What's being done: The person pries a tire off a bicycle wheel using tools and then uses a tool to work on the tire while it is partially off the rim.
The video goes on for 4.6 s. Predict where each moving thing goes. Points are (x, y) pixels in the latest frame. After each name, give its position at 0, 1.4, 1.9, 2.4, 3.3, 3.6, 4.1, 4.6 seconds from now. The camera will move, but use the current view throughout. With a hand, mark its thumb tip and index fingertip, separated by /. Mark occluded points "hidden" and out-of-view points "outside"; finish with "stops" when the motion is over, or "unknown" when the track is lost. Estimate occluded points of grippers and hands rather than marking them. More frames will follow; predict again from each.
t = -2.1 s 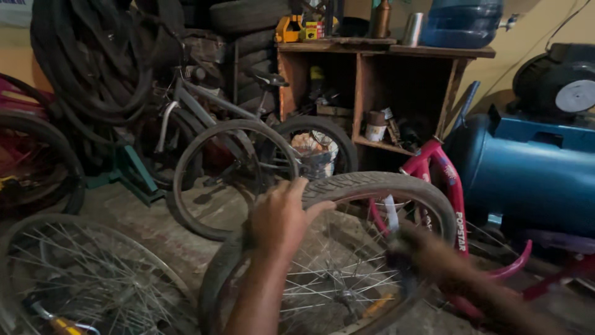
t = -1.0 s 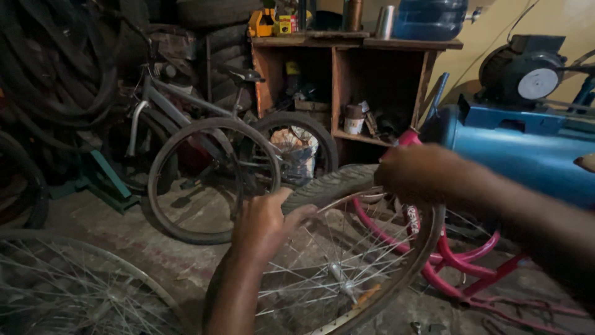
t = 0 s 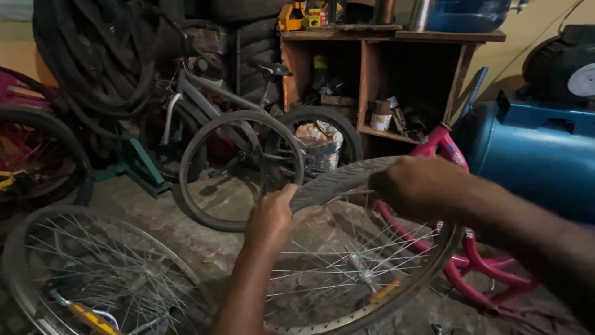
bicycle wheel with worn tire and orange reflector: (351, 256) (359, 250) (336, 258) (341, 261) (327, 253) (329, 251) (339, 259) (326, 263)
flat screwdriver with dark handle: (374, 190) (331, 264) (381, 200) (396, 182) (349, 214) (347, 214) (360, 219) (338, 224)
left hand: (319, 211)/(297, 194) (269, 262)/(250, 232) (325, 198)/(296, 171) (334, 203)/(306, 179) (325, 202)/(305, 179) (316, 201)/(298, 175) (311, 214)/(281, 193) (288, 218)/(253, 199)
right hand: (375, 194)/(377, 193) (331, 278)/(328, 271) (377, 203)/(374, 195) (400, 178)/(404, 180) (346, 207)/(340, 209) (345, 209)/(341, 212) (358, 222)/(355, 216) (334, 224)/(327, 222)

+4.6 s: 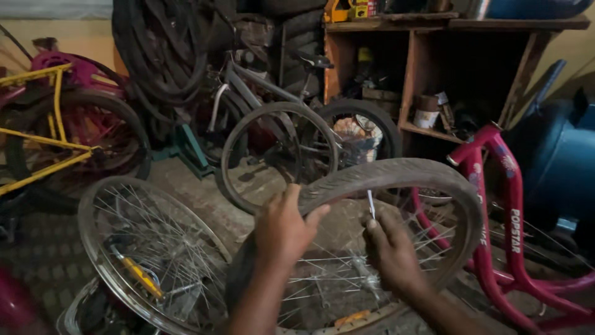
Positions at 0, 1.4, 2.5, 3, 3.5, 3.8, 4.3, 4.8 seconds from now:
bicycle wheel with worn tire and orange reflector: (358, 256) (359, 274) (359, 269) (373, 257) (374, 267) (375, 266) (369, 257) (358, 240)
flat screwdriver with dark handle: (374, 221) (456, 202) (378, 249) (411, 274) (408, 193) (407, 205) (390, 288) (362, 230)
left hand: (325, 209)/(295, 188) (375, 211)/(343, 180) (384, 218)/(368, 178) (347, 212)/(325, 191) (353, 221)/(328, 197) (357, 225)/(329, 197) (336, 221)/(327, 183) (300, 211)/(291, 179)
right hand: (369, 221)/(363, 218) (463, 213)/(444, 192) (375, 244)/(372, 235) (406, 271)/(400, 265) (419, 194)/(410, 196) (413, 212)/(414, 210) (389, 312)/(388, 305) (356, 237)/(371, 221)

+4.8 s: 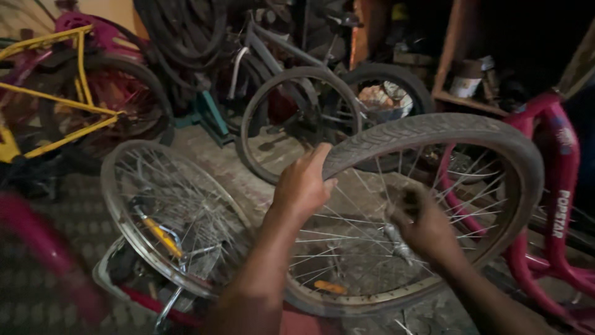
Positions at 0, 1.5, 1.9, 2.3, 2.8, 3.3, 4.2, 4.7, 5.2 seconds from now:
bicycle wheel with worn tire and orange reflector: (402, 216) (376, 214) (378, 218) (365, 210) (373, 204) (375, 197) (377, 195) stops
left hand: (336, 182)/(327, 147) (326, 181)/(306, 157) (327, 212)/(305, 161) (332, 182)/(305, 155) (309, 189)/(289, 170) (291, 178)/(277, 162) (299, 180)/(273, 159) (300, 181)/(279, 160) (302, 180)/(281, 159)
right hand: (392, 211)/(407, 195) (418, 200)/(411, 205) (434, 181)/(444, 184) (398, 155)/(406, 150) (307, 203)/(299, 200) (291, 190)/(278, 195) (290, 196)/(282, 194) (295, 190)/(283, 193) (295, 193)/(284, 194)

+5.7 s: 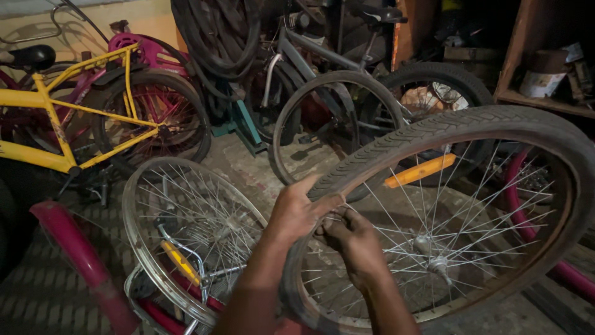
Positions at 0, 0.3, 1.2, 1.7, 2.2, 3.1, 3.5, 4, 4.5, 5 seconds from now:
bicycle wheel with worn tire and orange reflector: (437, 228) (439, 228) (437, 230) (428, 228) (424, 228) (419, 223) (426, 224) (429, 226) (425, 225) (425, 225)
left hand: (344, 201)/(325, 175) (346, 203)/(322, 175) (346, 203)/(328, 179) (339, 202)/(319, 176) (335, 202)/(314, 178) (337, 199)/(308, 171) (345, 198)/(326, 173) stops
right hand: (330, 217)/(324, 212) (334, 215)/(326, 211) (336, 215)/(325, 212) (322, 220)/(318, 212) (322, 217)/(316, 211) (330, 211)/(320, 207) (336, 210)/(328, 204) (341, 208)/(333, 206) (338, 209)/(330, 205) (333, 211)/(328, 206)

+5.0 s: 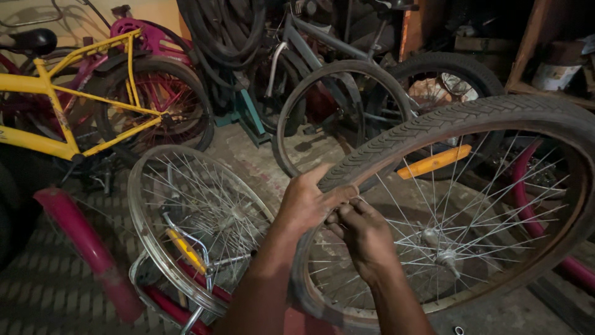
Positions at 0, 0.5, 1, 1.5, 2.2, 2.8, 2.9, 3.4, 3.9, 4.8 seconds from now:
bicycle wheel with worn tire and orange reflector: (444, 221) (442, 224) (443, 238) (418, 268) (436, 296) (456, 275) (471, 282) (468, 250) (419, 238) (441, 263)
left hand: (358, 193)/(331, 165) (353, 193)/(329, 170) (360, 194)/(337, 175) (337, 210)/(346, 220) (426, 230)/(420, 224) (414, 269)/(397, 256) (406, 255)/(400, 260) (440, 189)/(414, 170) (376, 156)/(351, 146) (456, 186)/(418, 143)
right hand: (345, 206)/(338, 201) (351, 212)/(346, 202) (366, 216)/(367, 212) (384, 217)/(370, 227) (429, 257)/(428, 256) (567, 174)/(518, 178) (561, 163)/(514, 169) (517, 191)/(499, 151) (511, 259)/(528, 218) outside

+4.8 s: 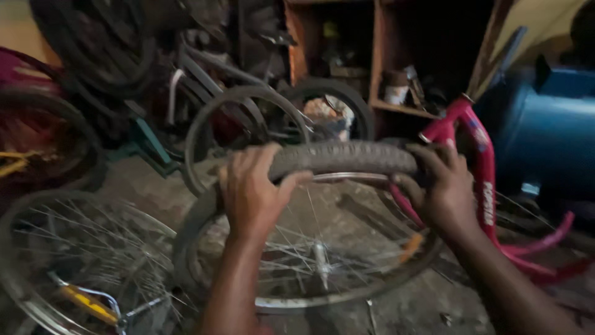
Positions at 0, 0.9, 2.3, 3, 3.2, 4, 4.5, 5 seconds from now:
bicycle wheel with worn tire and orange reflector: (314, 234) (319, 210) (298, 242) (301, 236) (309, 237) (302, 256) (300, 253) (304, 236)
flat screwdriver with dark handle: hidden hidden (385, 173) (369, 166) (377, 168) (345, 131) (329, 136) (326, 109)
left hand: (308, 174)/(275, 148) (335, 153)/(302, 126) (323, 171)/(303, 140) (322, 167)/(304, 143) (327, 166)/(304, 139) (328, 194)/(295, 182) (345, 182)/(312, 184) (363, 165)/(377, 153)

